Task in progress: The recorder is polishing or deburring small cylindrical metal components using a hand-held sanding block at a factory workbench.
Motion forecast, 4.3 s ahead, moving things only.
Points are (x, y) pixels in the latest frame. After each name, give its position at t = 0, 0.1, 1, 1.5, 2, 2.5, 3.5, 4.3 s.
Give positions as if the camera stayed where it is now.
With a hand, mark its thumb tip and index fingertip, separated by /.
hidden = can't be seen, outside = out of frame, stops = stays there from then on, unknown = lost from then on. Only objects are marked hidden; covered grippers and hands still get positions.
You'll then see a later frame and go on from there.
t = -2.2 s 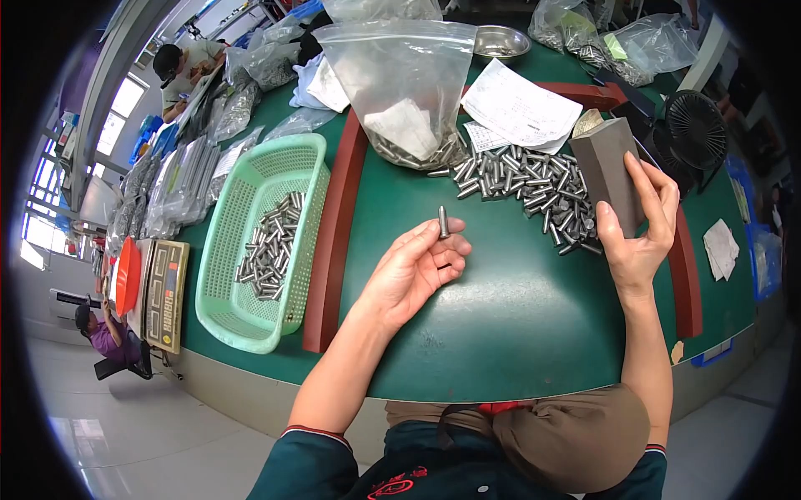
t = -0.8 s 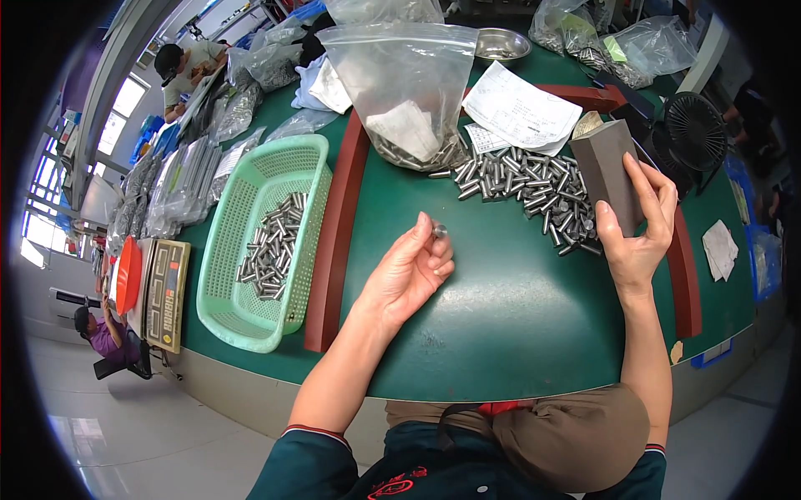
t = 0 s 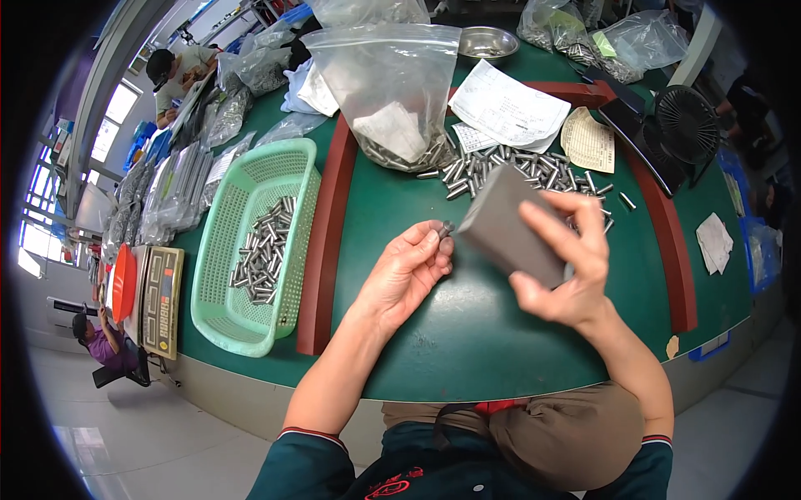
dark gray sanding block: (516, 229) (480, 262) (645, 154) (632, 158) (622, 156) (598, 164) (470, 246) (485, 212)
left hand: (432, 235)/(443, 225) (447, 233)/(454, 227) (238, 258)/(237, 247) (471, 223)/(469, 212) (509, 208)/(501, 197) (502, 219)/(504, 207) (446, 246)/(457, 237) (440, 242)/(442, 235)
right hand: (521, 275)/(526, 206) (492, 302)/(484, 236) (625, 166)/(654, 142) (612, 171)/(643, 142) (599, 180)/(632, 141) (579, 192)/(608, 148) (480, 274)/(479, 211) (476, 252)/(478, 192)

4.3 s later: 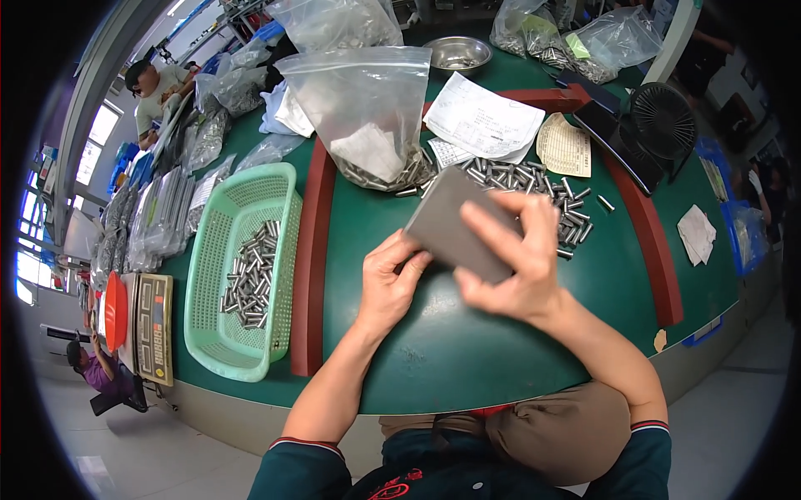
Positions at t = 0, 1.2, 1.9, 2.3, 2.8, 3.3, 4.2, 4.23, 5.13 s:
dark gray sanding block: (464, 227) (454, 255) (477, 220) (440, 269) (437, 278) (450, 267) (486, 214) (477, 228) (480, 222)
left hand: (423, 258)/(424, 250) (426, 258)/(432, 245) (430, 265)/(433, 257) (429, 265)/(435, 258) (427, 267)/(434, 255) (438, 279)/(446, 271) (424, 266)/(432, 254) stops
right hand: (459, 266)/(457, 209) (468, 280)/(461, 224) (467, 263)/(468, 204) (458, 298)/(443, 240) (459, 298)/(444, 245) (466, 289)/(459, 233) (465, 282)/(457, 223) (467, 285)/(460, 223) (470, 275)/(468, 210)

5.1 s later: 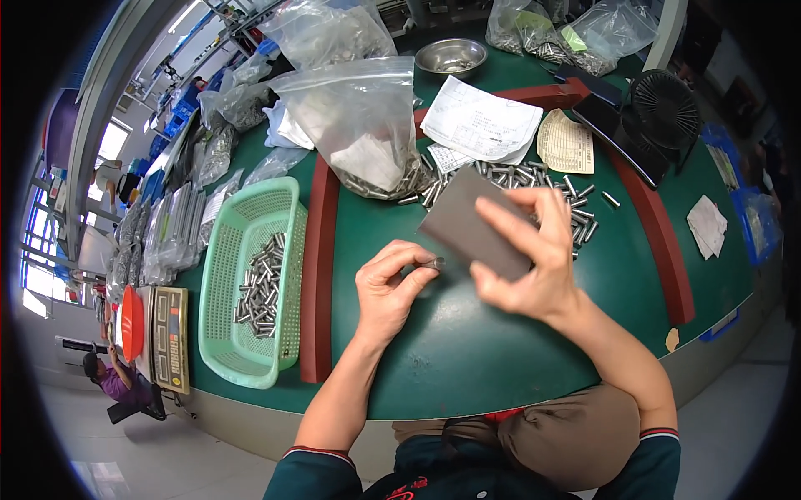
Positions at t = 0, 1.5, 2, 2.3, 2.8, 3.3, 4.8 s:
dark gray sanding block: (479, 226) (481, 213) (492, 200) (475, 223) (472, 216) (488, 204) (488, 219)
small cylindrical metal pin: (436, 264) (446, 287) (449, 283) (441, 270) (446, 275) (444, 274) (432, 258)
left hand: (429, 273)/(431, 260) (438, 285)/(448, 289) (446, 285)/(456, 282) (436, 273)/(443, 263) (432, 277)/(439, 271) (436, 273)/(444, 270) (430, 261)/(440, 259)
right hand: (473, 280)/(466, 214) (470, 278)/(465, 215) (485, 251)/(495, 182) (477, 276)/(472, 212) (469, 277)/(458, 215) (485, 252)/(481, 188) (498, 263)/(484, 199)

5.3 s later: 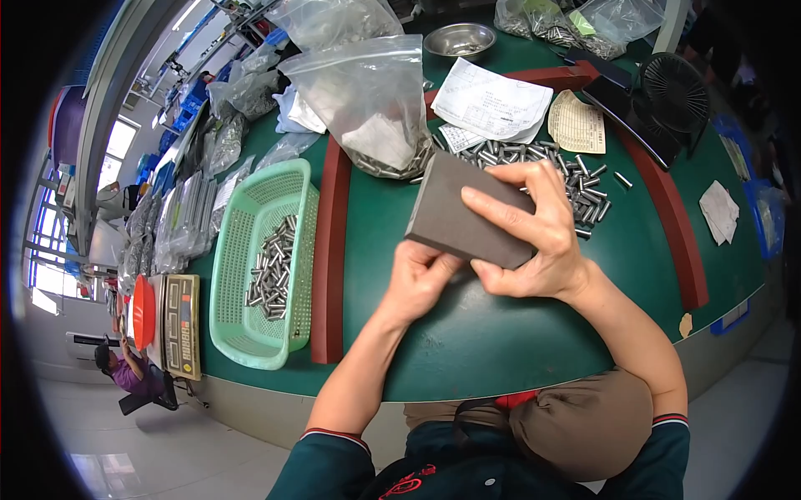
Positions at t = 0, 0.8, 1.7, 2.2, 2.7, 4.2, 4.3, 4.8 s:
dark gray sanding block: (469, 212) (468, 211) (502, 179) (455, 250) (491, 195) (518, 173) stops
small cylindrical metal pin: hidden hidden (446, 237) (439, 235) (431, 233) (447, 242) (449, 242) (427, 222)
left hand: (447, 244)/(458, 240) (455, 255)/(464, 251) (442, 242)/(449, 235) (436, 249)/(442, 239) (433, 239)/(431, 233) (447, 251)/(447, 237) (447, 250)/(447, 236) (426, 227)/(435, 204)
right hand: (488, 258)/(464, 194) (485, 253)/(469, 188) (503, 222)/(503, 159) (476, 278)/(452, 221) (488, 234)/(490, 179) (519, 204)/(521, 149) (517, 207)/(519, 152) (525, 205)/(525, 150)

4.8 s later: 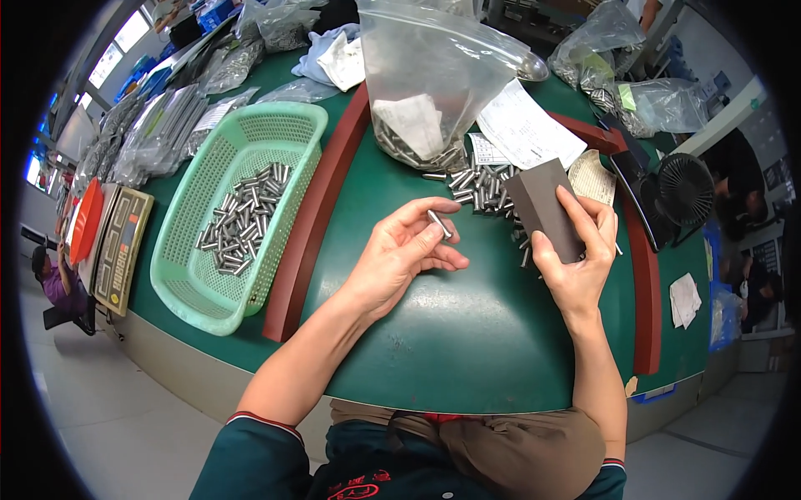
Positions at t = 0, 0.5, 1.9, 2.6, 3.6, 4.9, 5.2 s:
dark gray sanding block: (546, 212) (548, 212) (539, 214) (533, 218) (540, 220) (476, 269) (479, 258)
left hand: (440, 229)/(451, 209) (455, 248)/(459, 209) (447, 249)/(448, 214) (432, 236)/(436, 220) (434, 238)/(441, 226) (430, 229)/(435, 215) (427, 226)/(432, 214)
right hand: (534, 241)/(556, 193) (535, 240)/(557, 192) (529, 246)/(549, 193) (526, 257)/(540, 197) (534, 256)/(545, 199) (478, 314)/(472, 255) (488, 292)/(491, 232)

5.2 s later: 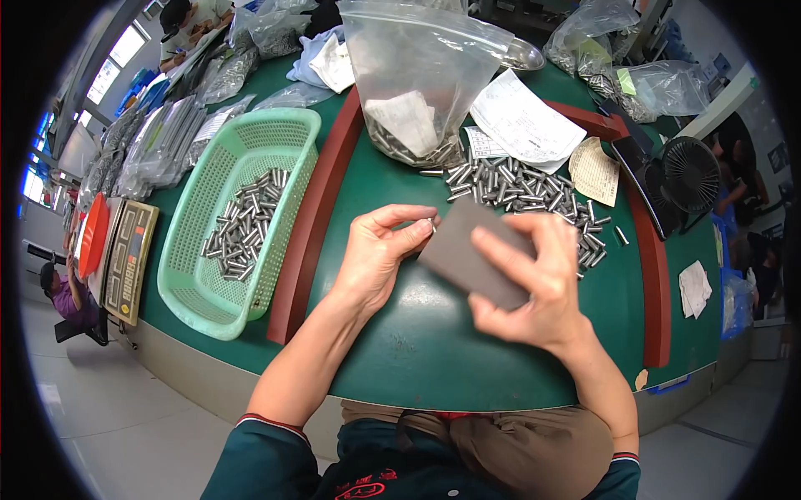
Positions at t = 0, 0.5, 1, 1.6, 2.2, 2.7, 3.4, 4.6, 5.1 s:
dark gray sanding block: (477, 254) (544, 207) (544, 208) (550, 204) (630, 182) (617, 179) (608, 182) (592, 187) (532, 210)
small cylindrical metal pin: (433, 226) (434, 226) (426, 219) (407, 198) hidden hidden hidden hidden hidden
small cylindrical metal pin: hidden hidden hidden hidden hidden (429, 198) (414, 203) (415, 213) (436, 224)
left hand: (424, 224)/(429, 211) (421, 223)/(428, 204) (413, 218)/(420, 195) (384, 202)/(400, 193) (409, 213)/(395, 172) (438, 208)/(430, 198) (401, 209)/(400, 195) (395, 214)/(405, 210) (416, 225)/(432, 217)
right hand: (488, 288)/(488, 227) (535, 240)/(552, 186) (535, 238)/(553, 185) (539, 235)/(557, 182) (611, 195)/(641, 165) (605, 193)/(631, 162) (590, 199)/(621, 164) (577, 210)/(606, 167) (517, 252)/(538, 191)

